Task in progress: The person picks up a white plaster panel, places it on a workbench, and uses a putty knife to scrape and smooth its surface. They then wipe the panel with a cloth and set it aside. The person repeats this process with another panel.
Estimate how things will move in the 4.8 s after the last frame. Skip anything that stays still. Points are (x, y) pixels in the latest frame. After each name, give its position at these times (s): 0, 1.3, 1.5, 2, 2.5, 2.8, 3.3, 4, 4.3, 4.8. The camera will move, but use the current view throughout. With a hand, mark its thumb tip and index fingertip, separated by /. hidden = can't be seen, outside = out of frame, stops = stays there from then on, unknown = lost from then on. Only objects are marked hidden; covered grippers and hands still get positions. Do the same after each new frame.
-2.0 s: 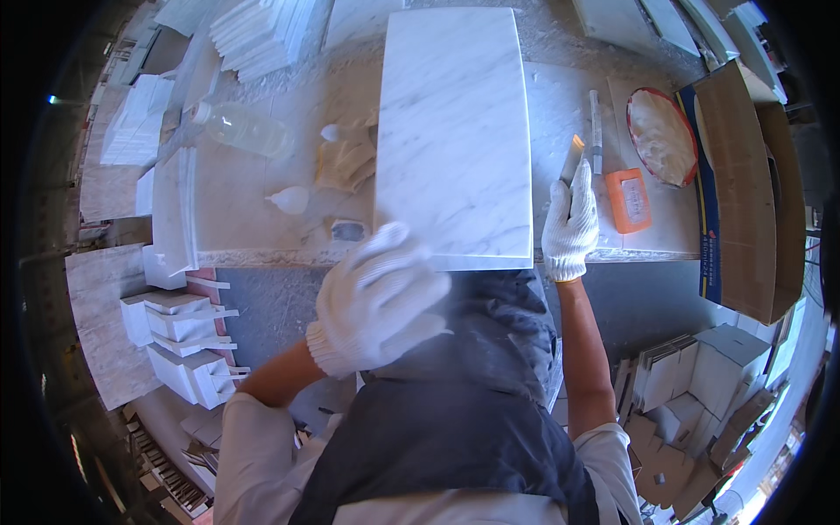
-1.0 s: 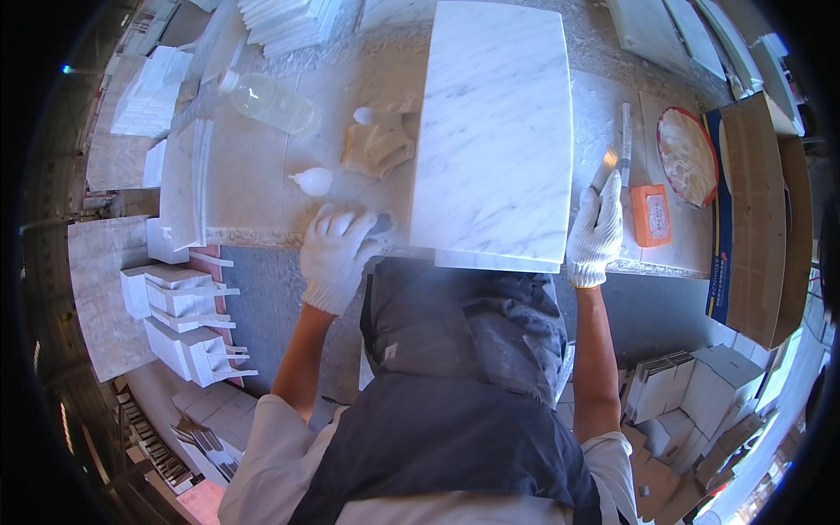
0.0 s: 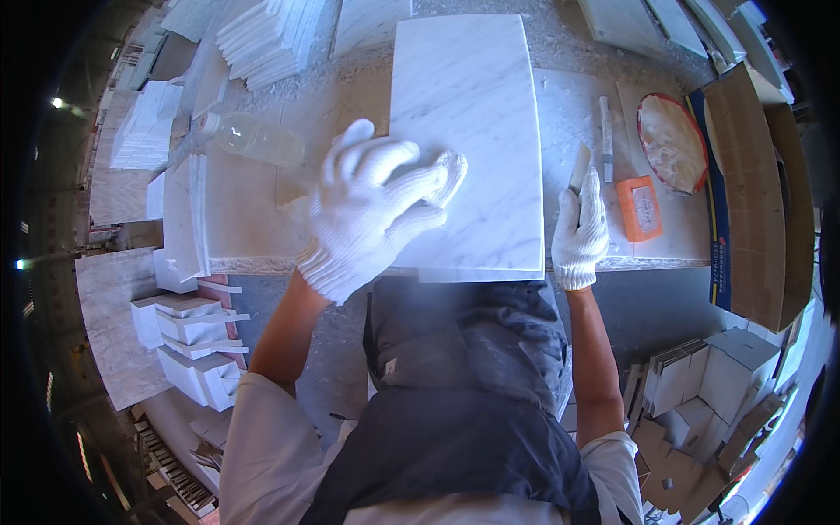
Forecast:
small white and grey wiping pad: (446, 177) (478, 85) (513, 67) (483, 22) (422, 22) (446, 15) (514, 146) (529, 215) (510, 206) (471, 138)
left hand: (420, 211)/(427, 177) (449, 92)/(461, 86) (491, 73)/(492, 71) (476, 42)/(478, 42) (418, 38)/(418, 28) (448, 32)/(445, 32) (507, 144)/(493, 145) (501, 190)/(517, 196) (490, 182)/(506, 184) (457, 155)/(476, 156)

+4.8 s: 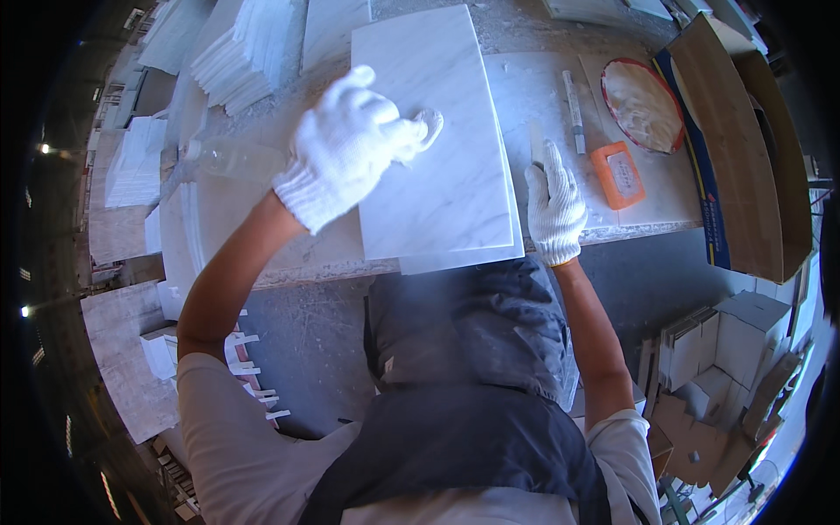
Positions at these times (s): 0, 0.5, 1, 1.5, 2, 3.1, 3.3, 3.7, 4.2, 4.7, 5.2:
white marble-patterned panel: (429, 131) (429, 131) (429, 131) (429, 131) (429, 131) (429, 131) (429, 131) (429, 131) (429, 131) (425, 129) (404, 139)
flat metal putty knife: (537, 144) (537, 144) (537, 144) (536, 143) (535, 144) (614, 202) (645, 179) (668, 140) (665, 147) (661, 156) (661, 156)
small white and grey wiping pad: (427, 127) (311, 90) (372, 155) (427, 168) (490, 189) hidden hidden hidden hidden hidden (364, 256)
left hand: (419, 147)/(437, 144) (294, 119)/(303, 100) (354, 180)/(362, 167) (407, 166)/(425, 158) (464, 193)/(481, 182) (355, 219)/(344, 213) (354, 217)/(346, 206) (338, 205)/(332, 186) (346, 212)/(342, 190) (375, 189)/(364, 168) (368, 172)/(365, 173)
right hand: (533, 171)/(548, 146) (533, 171)/(547, 146) (534, 171)/(550, 144) (535, 172)/(548, 147) (532, 172)/(547, 146) (605, 236)/(621, 202) (646, 208)/(657, 178) (684, 148)/(684, 139) (629, 164)/(641, 130) (494, 181)/(513, 144) (436, 223)/(474, 165)

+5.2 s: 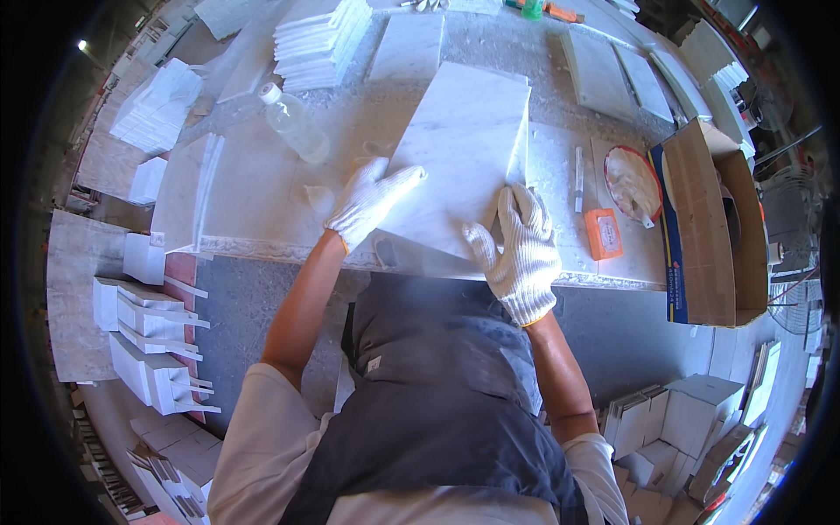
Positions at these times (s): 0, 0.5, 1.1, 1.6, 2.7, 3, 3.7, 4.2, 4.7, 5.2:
white marble-patterned panel: (457, 160) (463, 147) (544, 28) (494, 44) (475, 66) (473, 66) (471, 71) (471, 63) stops
left hand: (416, 177)/(407, 180) (407, 159)/(410, 163) (402, 173)/(402, 148) (402, 186)/(401, 166) (405, 182)/(401, 166) (404, 186)/(400, 168) stops
right hand: (469, 228)/(509, 192) (504, 203)/(567, 171) (578, 36)/(578, 42) (524, 44)/(529, 55) (503, 74)/(508, 76) (514, 78)/(501, 63) (503, 90)/(500, 77) (496, 81)/(491, 77) (491, 75)/(485, 73) (485, 69)/(489, 68)

